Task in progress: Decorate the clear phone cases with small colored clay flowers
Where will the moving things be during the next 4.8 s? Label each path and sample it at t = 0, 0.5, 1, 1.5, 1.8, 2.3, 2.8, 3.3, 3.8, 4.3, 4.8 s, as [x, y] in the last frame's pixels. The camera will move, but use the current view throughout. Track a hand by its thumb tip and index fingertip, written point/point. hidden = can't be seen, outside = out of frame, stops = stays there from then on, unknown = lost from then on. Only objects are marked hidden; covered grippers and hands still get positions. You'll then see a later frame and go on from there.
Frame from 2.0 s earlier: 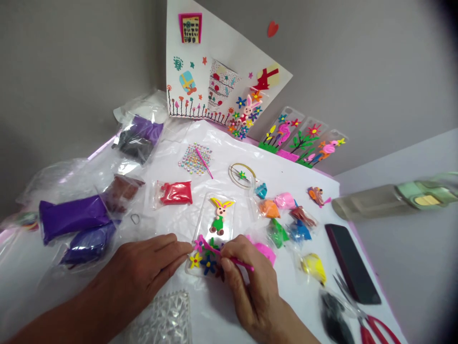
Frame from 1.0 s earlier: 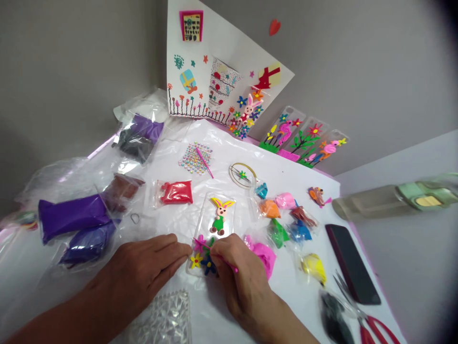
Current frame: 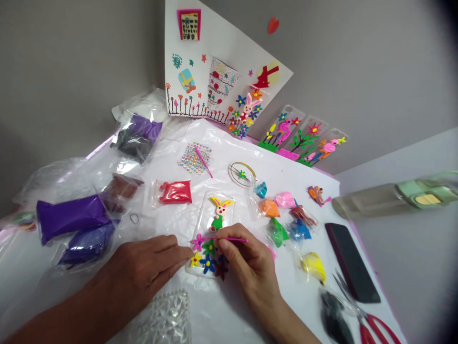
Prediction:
pink sculpting tool: [226, 239] [227, 244] [224, 243] [226, 242] [227, 242] [236, 231] [233, 244] [233, 248] [266, 240] [269, 295] [271, 342]
lump of purple clay: hidden hidden hidden hidden hidden hidden hidden hidden hidden [159, 284] [146, 271]
left hand: [184, 260]/[194, 258] [182, 259]/[192, 253] [183, 258]/[191, 258] [183, 256]/[190, 257] [184, 258]/[190, 255] [181, 255]/[194, 243] [184, 249]/[201, 236] [184, 250]/[201, 237] [175, 238]/[185, 250] [156, 306]/[194, 250] [170, 268]/[172, 261]
right hand: [220, 240]/[213, 245] [227, 244]/[220, 254] [222, 244]/[216, 257] [224, 243]/[219, 256] [225, 242]/[219, 254] [237, 231]/[229, 237] [229, 245]/[219, 245] [229, 247]/[219, 250] [278, 241]/[259, 249] outside outside

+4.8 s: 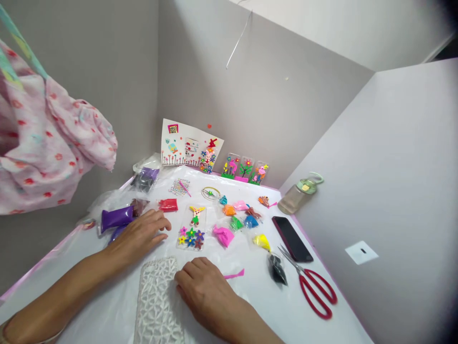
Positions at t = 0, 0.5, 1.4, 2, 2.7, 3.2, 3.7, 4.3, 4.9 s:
bag of teal clay: [223, 200] [223, 200] [223, 200] [223, 200] [223, 200] [223, 200] [223, 200] [217, 214] [211, 263]
lump of purple clay: [160, 218] [155, 214] [150, 213] [149, 219] [147, 209] [146, 202] hidden hidden hidden
left hand: [168, 235]/[169, 234] [168, 215]/[166, 220] [157, 204]/[161, 214] [154, 204]/[151, 230] [155, 206]/[154, 199] [145, 198]/[151, 201] [151, 200]/[158, 202] [170, 217]/[176, 222] [191, 260]/[180, 267]
right hand: [179, 291]/[181, 294] [184, 284]/[185, 296] [181, 295]/[184, 302] [185, 290]/[187, 299] [248, 225]/[231, 217] [251, 225]/[241, 228] [225, 197]/[228, 194] [214, 212]/[218, 195] [206, 265]/[210, 246]

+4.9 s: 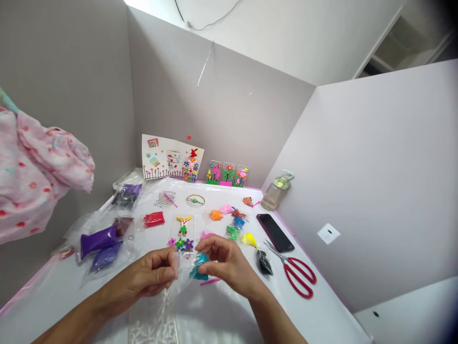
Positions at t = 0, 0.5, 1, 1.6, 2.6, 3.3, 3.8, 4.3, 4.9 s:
bag of teal clay: [200, 267] [187, 263] [188, 256] [186, 254] [191, 253] [207, 245] [222, 259] [216, 261] [208, 264]
large bag of purple clay: [98, 240] [98, 240] [98, 240] [98, 240] [98, 240] [98, 240] [98, 240] [98, 240] [66, 253]
lump of purple clay: hidden [162, 277] [164, 272] hidden hidden [141, 237] hidden hidden hidden
left hand: [178, 266]/[169, 276] [190, 284]/[179, 287] [183, 267]/[184, 259] [176, 249]/[166, 257] [178, 258]/[185, 253] [149, 238]/[157, 237] [102, 268]/[99, 255] [89, 265]/[83, 262] [78, 258]/[61, 256]
right hand: [193, 268]/[196, 250] [179, 275]/[188, 280] [193, 267]/[190, 275] [193, 262]/[192, 259] [190, 254]/[193, 249] [209, 247]/[204, 245] [223, 247]/[214, 247] [186, 286]/[176, 291] [115, 335]/[118, 328]

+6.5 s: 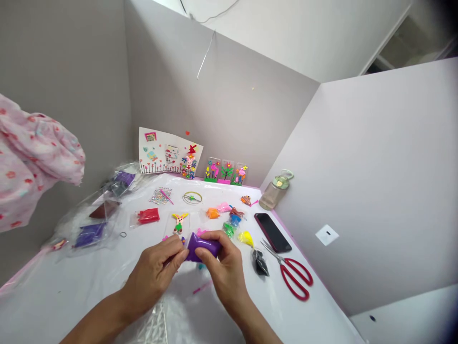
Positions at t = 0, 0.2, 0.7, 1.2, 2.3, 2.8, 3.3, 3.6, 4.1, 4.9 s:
large bag of purple clay: [203, 248] [202, 252] [166, 297] [167, 291] [160, 302] [175, 261] [186, 286] [184, 292] [185, 299] [179, 291]
lump of purple clay: hidden hidden hidden [141, 308] [132, 318] [147, 297] [160, 277] [166, 289] [174, 294] [169, 293]
left hand: [186, 248]/[177, 269] [186, 245]/[188, 257] unknown
right hand: [198, 249]/[202, 241] [198, 253]/[201, 244] [164, 307]/[180, 301] [158, 322]/[171, 311] [166, 318]/[168, 326] [195, 279]/[197, 288] [191, 281]/[194, 293] [192, 287]/[194, 297] [189, 291]/[192, 299] [190, 292]/[191, 299]

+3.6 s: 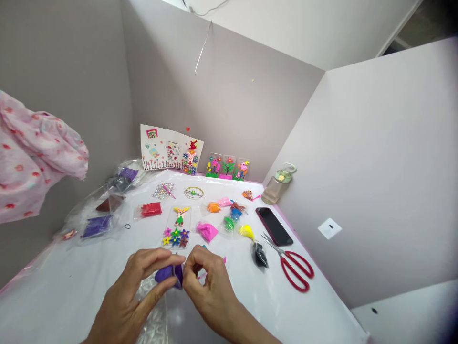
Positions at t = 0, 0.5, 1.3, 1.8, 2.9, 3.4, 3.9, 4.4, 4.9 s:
large bag of purple clay: [179, 275] [178, 281] [175, 275] [172, 275] [172, 279] [170, 274] [169, 281] [173, 292] [193, 264]
left hand: [172, 275]/[167, 256] [173, 287]/[172, 264] [160, 293]/[167, 284] [161, 285]/[163, 281] [159, 280]/[159, 280] [145, 280]/[152, 274] [149, 275]/[149, 252] [167, 278]/[168, 260] [186, 245]/[188, 227]
right hand: [189, 273]/[190, 282] [186, 277]/[188, 284] [187, 278]/[188, 284] [179, 285]/[183, 295] [157, 306]/[168, 244] [161, 296]/[167, 250] [160, 299]/[155, 268] [158, 295]/[155, 274] [187, 252]/[182, 238]

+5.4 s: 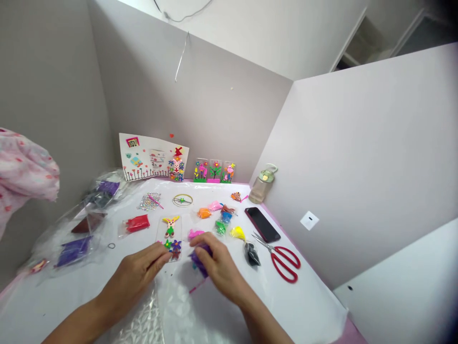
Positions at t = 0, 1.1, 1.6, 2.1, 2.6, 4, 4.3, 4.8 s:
bag of teal clay: hidden [180, 268] [175, 273] [175, 265] [185, 255] [177, 261] [176, 257] [170, 267]
large bag of purple clay: [200, 259] [236, 254] stops
left hand: [170, 254]/[164, 266] [175, 262]/[174, 278] [172, 258]/[168, 271] [163, 247]/[167, 246] [171, 258]/[173, 262] [177, 261]/[170, 276] [174, 254]/[168, 270] [172, 249]/[165, 263]
right hand: [200, 248]/[192, 246] [166, 294]/[173, 251] [178, 272]/[172, 258] [177, 265]/[178, 252] [180, 265]/[184, 244] [179, 266]/[179, 262] [177, 257]/[173, 262] [169, 266]/[176, 266]

